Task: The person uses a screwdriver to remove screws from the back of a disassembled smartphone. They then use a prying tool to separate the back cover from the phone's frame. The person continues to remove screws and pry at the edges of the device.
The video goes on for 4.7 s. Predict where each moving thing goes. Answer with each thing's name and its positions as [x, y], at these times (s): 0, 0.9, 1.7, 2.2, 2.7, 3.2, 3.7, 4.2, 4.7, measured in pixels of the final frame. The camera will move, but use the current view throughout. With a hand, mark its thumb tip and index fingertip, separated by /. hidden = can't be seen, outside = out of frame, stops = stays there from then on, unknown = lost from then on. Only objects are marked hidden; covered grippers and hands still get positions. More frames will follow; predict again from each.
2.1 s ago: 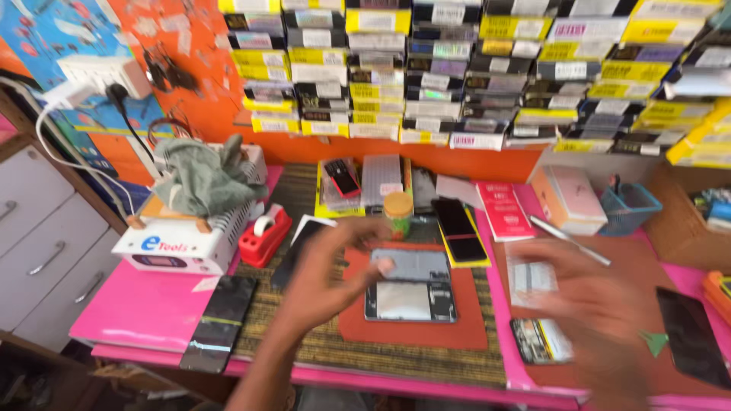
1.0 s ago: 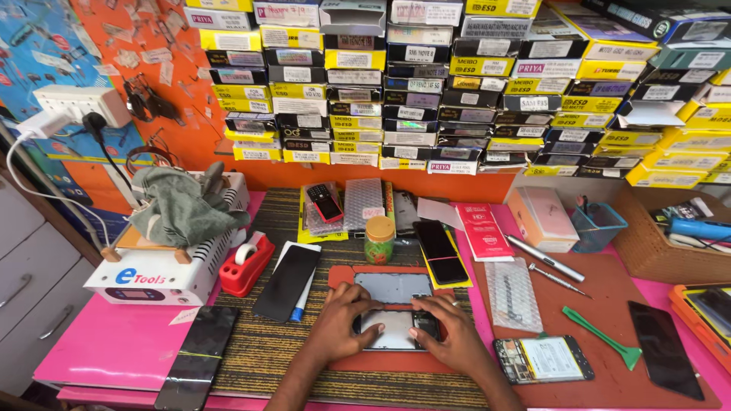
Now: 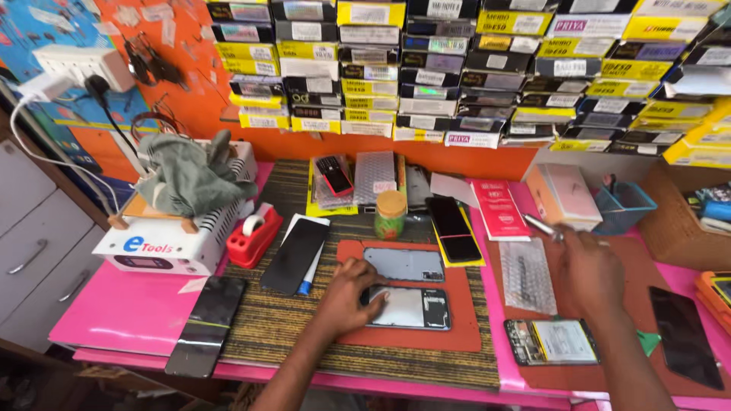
left hand: [383, 300]/[385, 283] [383, 279]/[382, 275] [384, 277]/[382, 273] [385, 279]/[383, 275] stops
right hand: [568, 250]/[564, 228] [464, 288]/[466, 265] [460, 284]/[465, 260] [462, 284]/[467, 260] [462, 287]/[466, 263] [463, 288]/[467, 263] [459, 286]/[461, 262] [442, 299]/[454, 273] [448, 304]/[461, 271]

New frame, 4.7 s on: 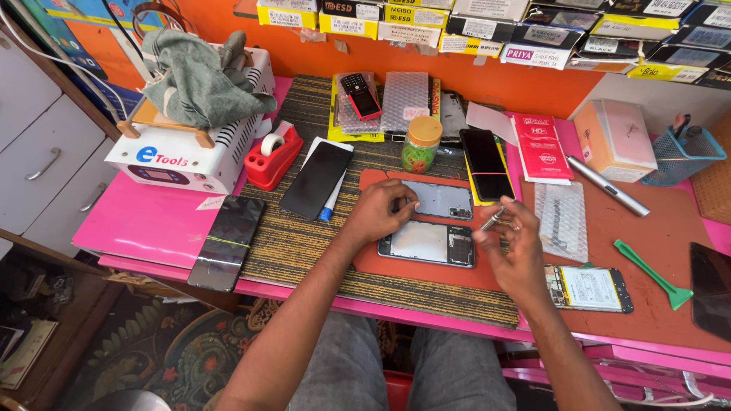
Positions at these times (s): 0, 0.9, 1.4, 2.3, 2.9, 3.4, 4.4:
small silver precision screwdriver: [491, 220] [486, 221] [486, 219] [479, 214] [489, 215] [492, 219] [530, 232]
left hand: [415, 208]/[413, 204] [406, 211]/[414, 205] [444, 243]/[447, 237] [458, 239]/[464, 235] [459, 242]/[467, 236] [459, 242]/[464, 236] [467, 253]/[466, 239]
right hand: [483, 233]/[506, 199] [475, 235]/[497, 193] [481, 224]/[494, 192] [476, 223]/[483, 185] [483, 227]/[502, 187] [488, 224]/[514, 187] [512, 241]/[561, 212]

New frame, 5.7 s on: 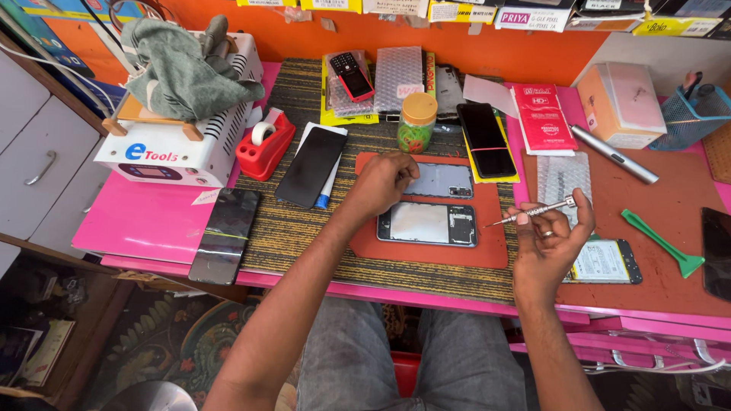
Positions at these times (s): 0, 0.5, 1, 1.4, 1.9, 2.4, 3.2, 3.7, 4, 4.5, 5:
small silver precision screwdriver: [532, 212] [519, 219] [501, 220] [493, 210] hidden hidden [490, 222] [485, 225] [516, 215] [486, 229] [491, 228]
left hand: [406, 182]/[412, 175] [413, 188]/[417, 176] [412, 191]/[411, 183] [415, 200]/[414, 194] [442, 247]/[450, 219] [445, 249]/[451, 224] [447, 250]/[454, 224] [450, 248]/[455, 222] [446, 234]/[456, 219] [432, 252]/[442, 233] [435, 250]/[443, 230]
right hand: [519, 215]/[575, 192] [508, 224]/[556, 196] [493, 226]/[521, 197] [474, 219]/[486, 204] [461, 215]/[479, 205] [473, 226]/[494, 216] [503, 232]/[479, 197] [486, 226]/[490, 222] [508, 231]/[497, 212] [479, 244]/[466, 232] [492, 240]/[478, 229]

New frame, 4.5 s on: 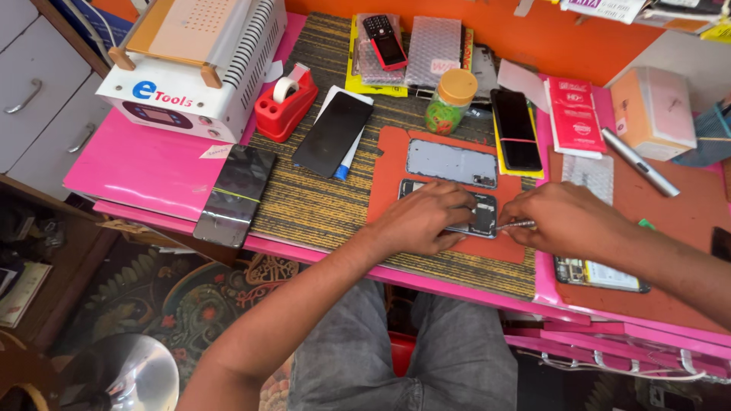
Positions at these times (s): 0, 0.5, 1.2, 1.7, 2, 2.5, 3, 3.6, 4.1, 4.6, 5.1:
small silver precision screwdriver: [520, 225] [525, 225] [508, 226] [519, 216] [526, 208] [508, 218] [504, 218] hidden hidden [500, 219] [503, 216]
right hand: [511, 240]/[497, 225] [526, 238]/[510, 224] [513, 232]/[530, 225] [517, 232]/[519, 210] [517, 223]/[514, 209] [506, 232]/[500, 219] [502, 231]/[496, 217] [485, 226]/[498, 210] [493, 226]/[495, 200] [489, 235]/[495, 201] [499, 231]/[495, 210]

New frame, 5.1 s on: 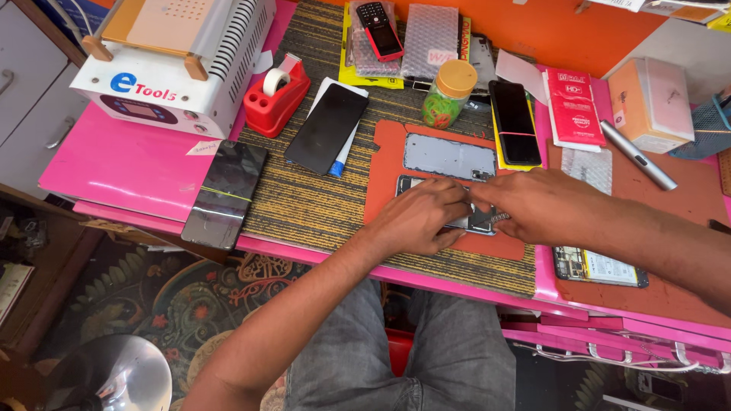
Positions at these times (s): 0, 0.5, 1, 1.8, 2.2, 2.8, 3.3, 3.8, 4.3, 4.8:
small silver precision screwdriver: [500, 217] [503, 203] [498, 204] [497, 203] [494, 201] [491, 199] [488, 197] [488, 203] hidden hidden
left hand: [459, 237]/[467, 215] [454, 219]/[455, 209] [457, 219]/[457, 209] [448, 237]/[463, 216] [446, 223]/[451, 212] [445, 223]/[452, 213] [444, 223]/[452, 210] [445, 223]/[451, 213] [449, 219]/[457, 207] [462, 220]/[468, 210]
right hand: [496, 232]/[492, 211] [498, 217]/[497, 198] [499, 215]/[497, 199] [494, 215]/[496, 197] [497, 211]/[501, 202] [489, 210]/[492, 194] [493, 201]/[496, 183] [492, 204]/[490, 188] [488, 202]/[507, 189] [499, 208]/[485, 177]

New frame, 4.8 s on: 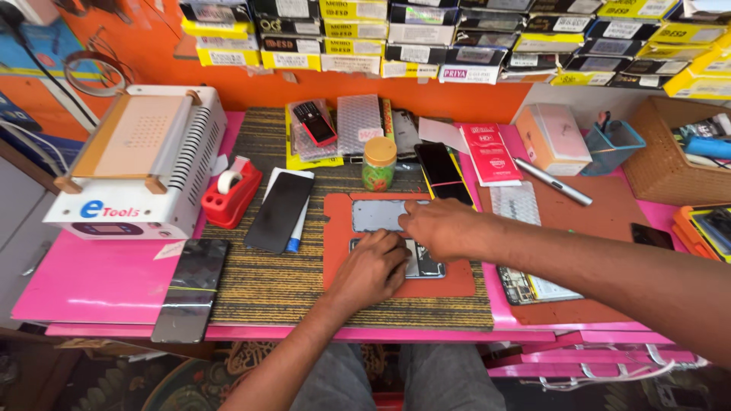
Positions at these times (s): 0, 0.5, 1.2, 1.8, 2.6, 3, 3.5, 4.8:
small silver precision screwdriver: hidden hidden [465, 233] [463, 244] [466, 245] [467, 243] [473, 241] [475, 251]
left hand: [403, 268]/[406, 258] [409, 268]/[410, 258] [411, 257]/[407, 252] [413, 263]/[413, 246] [386, 214]/[387, 209] [417, 236]/[418, 235] [393, 217]/[395, 211] [432, 277]/[433, 265]
right hand: [433, 250]/[416, 226] [421, 246]/[424, 234] [463, 238]/[467, 228] [460, 242]/[466, 236] [459, 243]/[467, 235] [460, 242]/[469, 234] [475, 242]/[465, 229] [467, 249]/[471, 229]

